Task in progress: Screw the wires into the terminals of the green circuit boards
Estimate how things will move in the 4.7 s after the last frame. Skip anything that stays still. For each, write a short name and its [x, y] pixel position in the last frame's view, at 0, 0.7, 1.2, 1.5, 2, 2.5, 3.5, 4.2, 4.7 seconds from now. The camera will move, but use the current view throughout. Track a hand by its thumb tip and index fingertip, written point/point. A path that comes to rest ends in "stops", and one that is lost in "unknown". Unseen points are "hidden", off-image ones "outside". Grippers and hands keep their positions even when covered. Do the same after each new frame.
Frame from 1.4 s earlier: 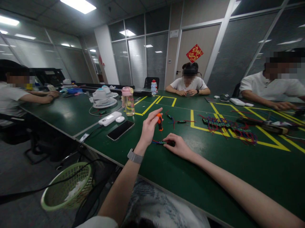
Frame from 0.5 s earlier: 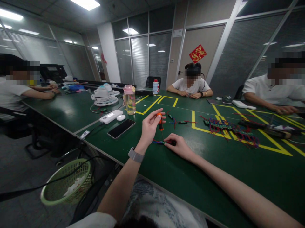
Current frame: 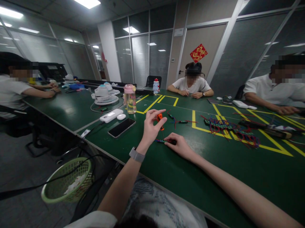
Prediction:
orange-handled screwdriver: [161, 124] [162, 124] [163, 123] [161, 123] [162, 123] [162, 123] [161, 123] [147, 118] [157, 137]
left hand: [164, 118]/[164, 110] [165, 118]/[166, 110] [163, 117]/[165, 109] [163, 116]/[164, 109] [162, 116]/[164, 108] [163, 116]/[164, 109] [164, 117]/[163, 110] [156, 114]/[155, 107] [161, 143]/[162, 141]

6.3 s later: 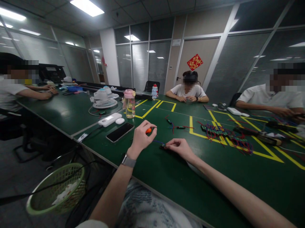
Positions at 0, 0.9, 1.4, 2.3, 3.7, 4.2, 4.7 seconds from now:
green circuit board with wires: [165, 147] [252, 161] [248, 165] [293, 163] outside stops
right hand: [166, 146]/[166, 146] [246, 162]/[244, 160] [245, 169]/[245, 168] [277, 157]/[277, 162] [243, 137]/[244, 145] unknown

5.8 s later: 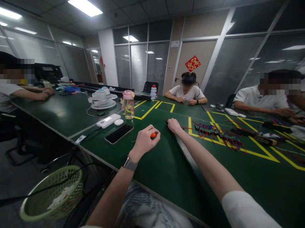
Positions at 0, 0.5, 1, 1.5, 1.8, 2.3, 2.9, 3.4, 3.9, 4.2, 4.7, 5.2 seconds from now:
orange-handled screwdriver: [153, 136] [152, 135] [151, 124] hidden hidden hidden hidden hidden [159, 136] [160, 135] [161, 136] hidden
green circuit board with wires: [168, 122] [165, 116] [161, 157] [165, 157] stops
left hand: [159, 134]/[160, 135] [158, 132]/[158, 134] [154, 120]/[158, 119] [163, 124]/[166, 128] [164, 125]/[166, 128] [162, 125]/[165, 128] [163, 126]/[166, 129] [162, 126]/[166, 129] [158, 125]/[161, 128] [158, 125]/[162, 128] [159, 127]/[163, 130] [165, 129]/[168, 132]
right hand: [170, 124]/[168, 124] [165, 117]/[165, 117] [168, 162]/[161, 159] [166, 160]/[163, 158] stops

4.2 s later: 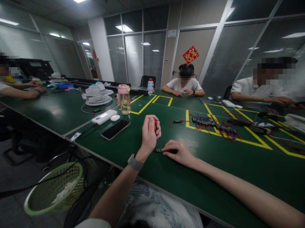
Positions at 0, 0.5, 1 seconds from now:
left hand: [153, 118]/[157, 121] [155, 120]/[159, 123] [160, 122]/[164, 125]

